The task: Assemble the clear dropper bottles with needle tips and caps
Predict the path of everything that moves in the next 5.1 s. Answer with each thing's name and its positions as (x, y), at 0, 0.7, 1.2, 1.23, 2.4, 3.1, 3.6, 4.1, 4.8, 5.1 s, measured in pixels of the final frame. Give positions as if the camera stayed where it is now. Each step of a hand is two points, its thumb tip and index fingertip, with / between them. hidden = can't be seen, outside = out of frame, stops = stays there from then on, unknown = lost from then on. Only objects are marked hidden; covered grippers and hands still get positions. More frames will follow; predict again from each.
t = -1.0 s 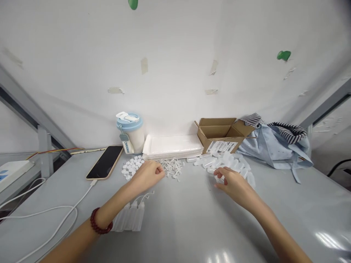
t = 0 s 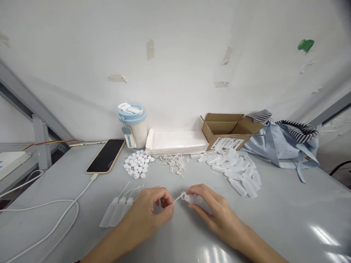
clear dropper bottle: (194, 199) (190, 202) (193, 206) (193, 206) (190, 211) (153, 219) (152, 220) (153, 217) (157, 221) (157, 221)
white tethered tip cap: (179, 197) (182, 194) (186, 179) (187, 178) (184, 184) (159, 190) stops
left hand: (172, 205)/(171, 215) (181, 210)/(186, 208) (185, 220)/(191, 193) (186, 219)/(191, 193) (183, 213)/(189, 200) (144, 225)/(156, 205) (138, 224)/(155, 203) (143, 225)/(156, 201) (151, 214)/(161, 196) (166, 172)/(171, 171)
right hand: (194, 205)/(185, 194) (189, 210)/(183, 200) (193, 200)/(188, 186) (193, 200)/(189, 186) (183, 214)/(173, 197) (192, 193)/(187, 185) (196, 189)/(191, 183) (202, 182)/(198, 176) (211, 173)/(206, 168) (216, 173)/(210, 168)

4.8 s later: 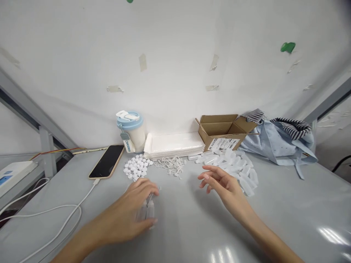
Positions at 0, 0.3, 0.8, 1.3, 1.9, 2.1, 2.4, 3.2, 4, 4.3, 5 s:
clear dropper bottle: hidden hidden (217, 169) (211, 171) (186, 195) (187, 193) (187, 192) (189, 190) (190, 192) (189, 194) (176, 211)
white tethered tip cap: hidden hidden (168, 173) (164, 170) (180, 181) (182, 181) (180, 177) (188, 174) (182, 175) (184, 174) (174, 187)
left hand: (150, 215)/(158, 197) (164, 174)/(168, 173) (164, 172)/(166, 176) (159, 175)/(160, 179) (174, 188)/(176, 193) (175, 190)/(179, 192) (176, 197)/(183, 186) (180, 207)/(188, 190) (180, 206)/(189, 190) (182, 205)/(188, 188) (168, 217)/(176, 199)
right hand: (205, 173)/(202, 168) (212, 173)/(207, 169) (222, 173)/(212, 167) (209, 173)/(203, 165) (187, 199)/(188, 198) (187, 198)/(188, 199) (188, 199)/(184, 186) (189, 194)/(184, 184) (189, 197)/(185, 186) (188, 198)/(185, 189) (179, 215)/(177, 202)

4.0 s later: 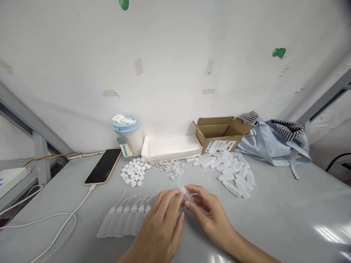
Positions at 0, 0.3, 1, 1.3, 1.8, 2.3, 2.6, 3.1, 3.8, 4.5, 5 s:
clear dropper bottle: (188, 197) (186, 199) (172, 217) (156, 219) (153, 222) stops
clear dropper bottle: hidden hidden hidden hidden hidden hidden hidden hidden hidden (181, 190) (181, 198)
white tethered tip cap: (179, 179) (181, 178) (172, 192) (161, 196) (161, 197) (160, 197) (160, 198) (160, 198) (160, 198) hidden hidden
white tethered tip cap: hidden hidden hidden hidden hidden hidden hidden hidden (154, 164) (173, 186) (168, 188)
left hand: (177, 211)/(186, 195) (180, 211)/(185, 193) (166, 223)/(173, 205) (148, 229)/(160, 206) (148, 235)/(162, 210) (144, 234)/(160, 214) (151, 224)/(160, 207) (156, 165)/(165, 163) (156, 167)/(156, 164) (173, 187)/(175, 183) (176, 191)/(182, 192)
right hand: (187, 201)/(182, 190) (185, 203)/(182, 193) (177, 221)/(175, 207) (186, 199)/(184, 192) (191, 190)/(189, 185) (198, 180)/(197, 176) (204, 172)/(203, 169) (205, 171)/(199, 165) (209, 173)/(194, 168) (185, 195)/(179, 182) (183, 205)/(176, 190)

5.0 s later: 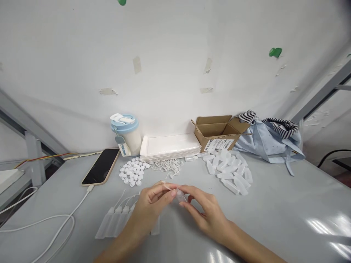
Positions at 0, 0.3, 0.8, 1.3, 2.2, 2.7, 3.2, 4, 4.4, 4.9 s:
clear dropper bottle: (182, 197) (181, 199) (184, 199) (168, 215) (163, 221) stops
clear dropper bottle: hidden hidden hidden hidden (210, 167) (211, 168) (209, 169) (196, 177) (190, 186) (188, 191)
white tethered tip cap: (168, 187) (172, 188) (178, 178) (168, 188) (166, 195) stops
left hand: (177, 189)/(182, 191) (178, 194)/(183, 199) (176, 205)/(180, 190) (163, 223)/(170, 204) (155, 234)/(166, 214) (166, 185)/(171, 184) (172, 178)/(173, 183) (177, 181)/(176, 184) (183, 181)/(184, 183) (184, 183)/(186, 184)
right hand: (183, 203)/(177, 188) (184, 207)/(175, 191) (182, 198)/(178, 188) (190, 183)/(185, 180) (211, 169)/(207, 165) (211, 169)/(207, 167) (209, 170)/(205, 171) (199, 178)/(195, 173) (190, 191)/(188, 179) (190, 197)/(184, 181)

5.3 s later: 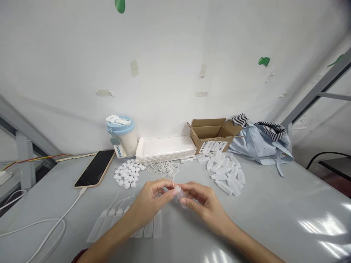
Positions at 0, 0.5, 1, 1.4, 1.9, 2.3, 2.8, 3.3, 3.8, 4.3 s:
clear dropper bottle: (181, 197) (178, 199) (166, 218) (164, 221) stops
clear dropper bottle: hidden hidden hidden hidden hidden hidden (226, 186) (205, 180) (180, 189) (179, 196)
white tethered tip cap: (174, 178) (178, 178) (169, 193) (167, 196) (165, 195) (165, 195) (165, 195) (165, 195) (165, 195) hidden
white tethered tip cap: hidden hidden hidden hidden hidden hidden hidden (171, 159) (175, 172) (173, 178)
left hand: (177, 188)/(179, 191) (179, 207)/(183, 190) (163, 226)/(169, 207) (161, 230)/(167, 214) (161, 236)/(164, 211) (155, 182)/(159, 184) (169, 167)/(172, 167) (166, 159)/(167, 161) (172, 182)/(174, 183) (175, 188)/(176, 191)
right hand: (180, 198)/(175, 189) (178, 197)/(177, 191) (186, 187)/(185, 191) (190, 182)/(190, 190) (196, 178)/(196, 184) (218, 170)/(218, 175) (229, 185)/(228, 184) (207, 183)/(204, 180) (181, 193)/(178, 188) (180, 203)/(175, 186)

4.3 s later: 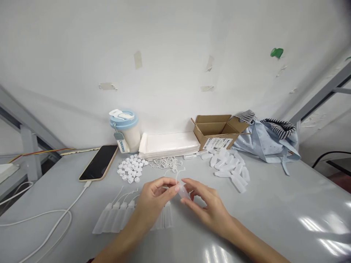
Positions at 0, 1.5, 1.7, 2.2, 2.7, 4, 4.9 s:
clear dropper bottle: (184, 192) (179, 213) (176, 214) stops
white tethered tip cap: (178, 175) (179, 191) (179, 190) hidden hidden (175, 191) (175, 191)
left hand: (180, 185)/(180, 187) (174, 219)/(182, 207) (170, 224)/(178, 211) (173, 232)/(178, 197) (170, 231)/(175, 190) (174, 160)/(176, 162) (166, 167)/(167, 168)
right hand: (184, 200)/(180, 182) (188, 184)/(184, 196) (198, 172)/(191, 184) (179, 233)/(174, 197) (176, 234)/(174, 202) (214, 167)/(213, 160) (205, 166)/(194, 159)

